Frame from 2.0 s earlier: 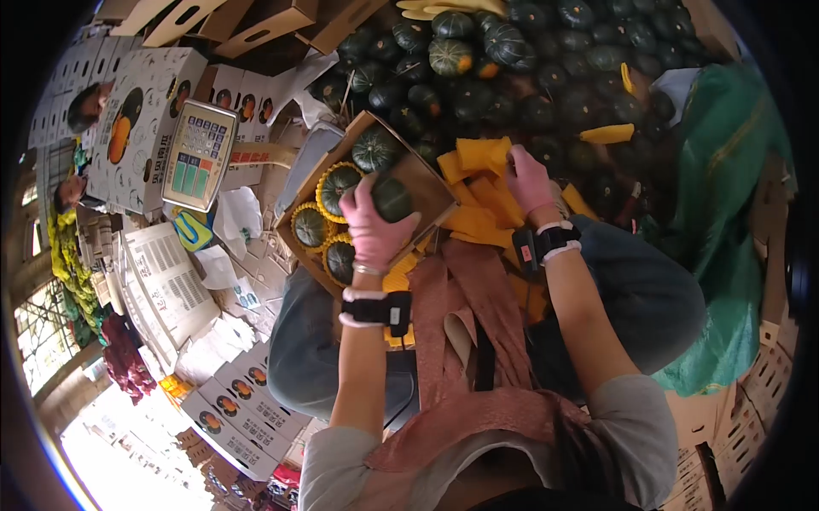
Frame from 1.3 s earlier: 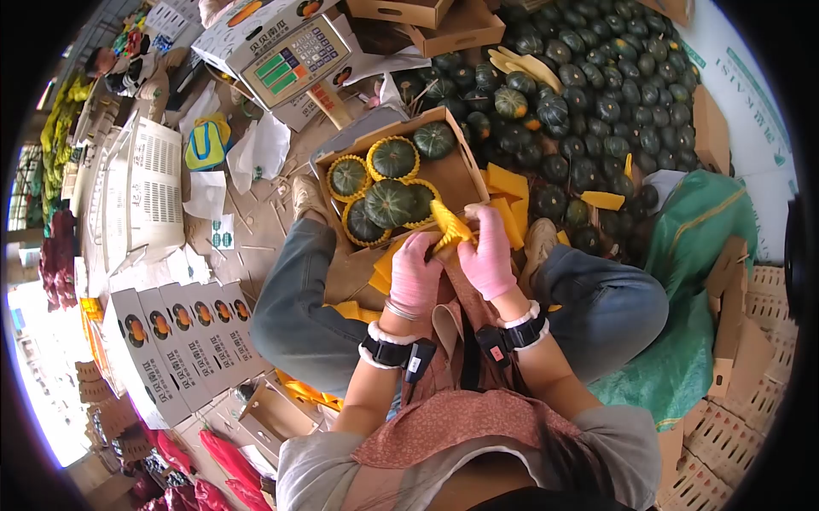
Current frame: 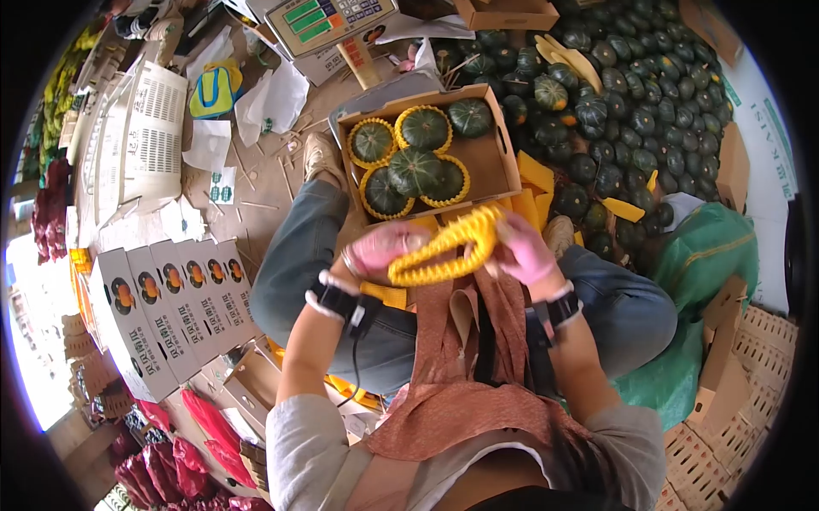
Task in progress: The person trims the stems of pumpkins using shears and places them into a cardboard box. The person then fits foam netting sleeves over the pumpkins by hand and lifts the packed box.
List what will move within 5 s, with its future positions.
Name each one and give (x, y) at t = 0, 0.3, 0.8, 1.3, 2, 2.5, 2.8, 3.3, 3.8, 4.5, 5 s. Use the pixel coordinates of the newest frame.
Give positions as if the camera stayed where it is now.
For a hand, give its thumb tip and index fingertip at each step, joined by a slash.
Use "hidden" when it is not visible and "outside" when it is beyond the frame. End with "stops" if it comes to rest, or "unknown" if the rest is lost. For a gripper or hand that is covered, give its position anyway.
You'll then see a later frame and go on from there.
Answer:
dark green pumpkin: (413, 171) (413, 171) (446, 176) (443, 180) (496, 154) (482, 168) stops
dark green pumpkin: (470, 116) (470, 116) (470, 116) (470, 116) (470, 116) (470, 116) (470, 116) (471, 119) (468, 171) stops
yellow foam net sleeve: (445, 249) (416, 178) (444, 174) (441, 183) (490, 156) (477, 168) (476, 163) (488, 166) stops
yellow foam net sleeve: hidden hidden hidden hidden hidden (537, 167) (537, 167) (528, 166) (535, 174) (510, 253) (488, 287)
left hand: (424, 240)/(434, 243) (394, 156)/(393, 161) (423, 161)/(421, 157) (408, 156)/(404, 154) (449, 154)/(450, 144) (457, 197)/(445, 157) (472, 163)/(456, 136) (488, 136)/(469, 93) (539, 189)/(519, 170) (478, 245)/(491, 238) (484, 289)/(492, 286)
right hand: (500, 227)/(475, 222) (436, 163)/(436, 166) (465, 152)/(469, 152) (474, 152)/(476, 149) (483, 160)/(501, 123) (479, 191)/(466, 152) (467, 184)/(474, 139) (519, 165)/(535, 166) (539, 179)/(547, 165) (527, 256)/(517, 238) (495, 271)/(492, 262)

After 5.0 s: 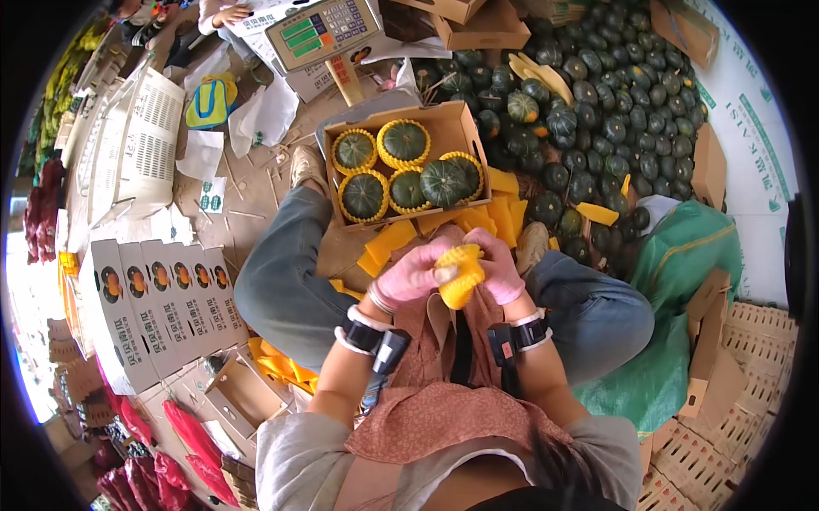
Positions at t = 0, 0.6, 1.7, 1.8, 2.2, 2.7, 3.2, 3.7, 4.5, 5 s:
brown cardboard box: (407, 166) (407, 166) (407, 166) (407, 166) (407, 166) (407, 166) (407, 166) (407, 166) (406, 167) (407, 89)
dark green pumpkin: (465, 175) (465, 175) (465, 175) (465, 175) (465, 175) (465, 175) (465, 175) (462, 177) (459, 179) (488, 108)
dark green pumpkin: (443, 183) (443, 183) (412, 187) (411, 188) (410, 188) (423, 174) (448, 124) (445, 133) (443, 133) (465, 45)
yellow foam net sleeve: (463, 175) (463, 175) (463, 175) (463, 175) (463, 175) (463, 175) (463, 175) (462, 177) (459, 180) (488, 110)
yellow foam net sleeve: (459, 273) (449, 202) (411, 184) (411, 184) (410, 185) (420, 171) (442, 121) (443, 130) (444, 135) (466, 47)
left hand: (454, 272)/(463, 271) (427, 187)/(423, 188) (398, 184)/(390, 164) (409, 203)/(397, 170) (408, 212)/(390, 169) (418, 196)/(397, 153) (427, 154)/(420, 127) (424, 152)/(415, 123) (351, 222)/(343, 206) (317, 167)/(305, 128)
right hand: (466, 260)/(463, 253) (476, 189)/(475, 188) (434, 176)/(434, 166) (433, 194)/(428, 172) (435, 194)/(430, 167) (420, 188)/(446, 147) (435, 140)/(447, 98) (434, 148)/(428, 117) (475, 197)/(472, 193) (514, 135)/(502, 128)

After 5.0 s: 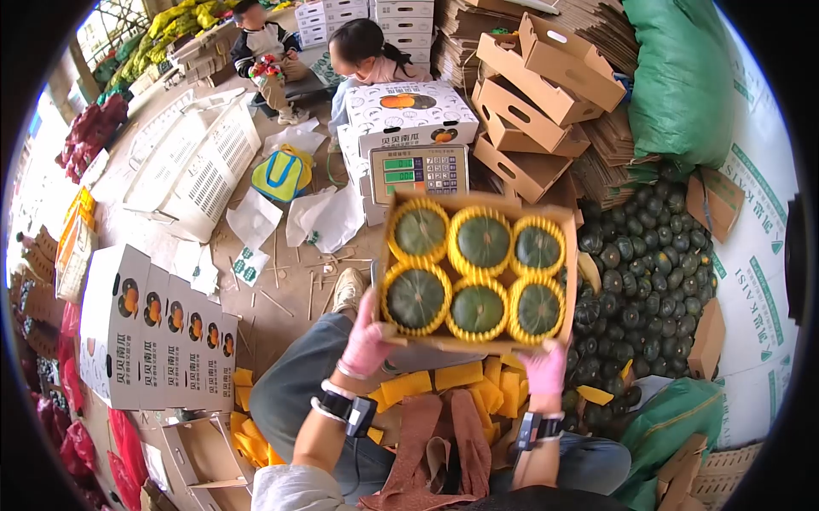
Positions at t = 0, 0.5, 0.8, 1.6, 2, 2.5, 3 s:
brown cardboard box: (477, 273) (407, 110) (405, 103) (416, 105) stops
dark green pumpkin: (537, 309) (464, 105) (446, 99) stops
dark green pumpkin: (537, 247) (449, 87) (432, 82) (444, 84) stops
yellow foam net sleeve: (536, 310) (463, 107) (446, 100) stops
yellow foam net sleeve: (537, 248) (449, 90) (432, 84) (443, 86) stops
left hand: (387, 326)/(383, 280) (328, 115)/(337, 116) (347, 110)/(348, 115) (396, 269)/(402, 277) (487, 407)/(480, 400) (455, 439)/(446, 434) (457, 437)/(445, 418)
right hand: (551, 338)/(542, 327) (486, 102)/(482, 107) (487, 116)/(479, 113) (565, 315)/(558, 314) (522, 393)/(516, 391) (514, 408)/(505, 406) (514, 408)/(507, 402)

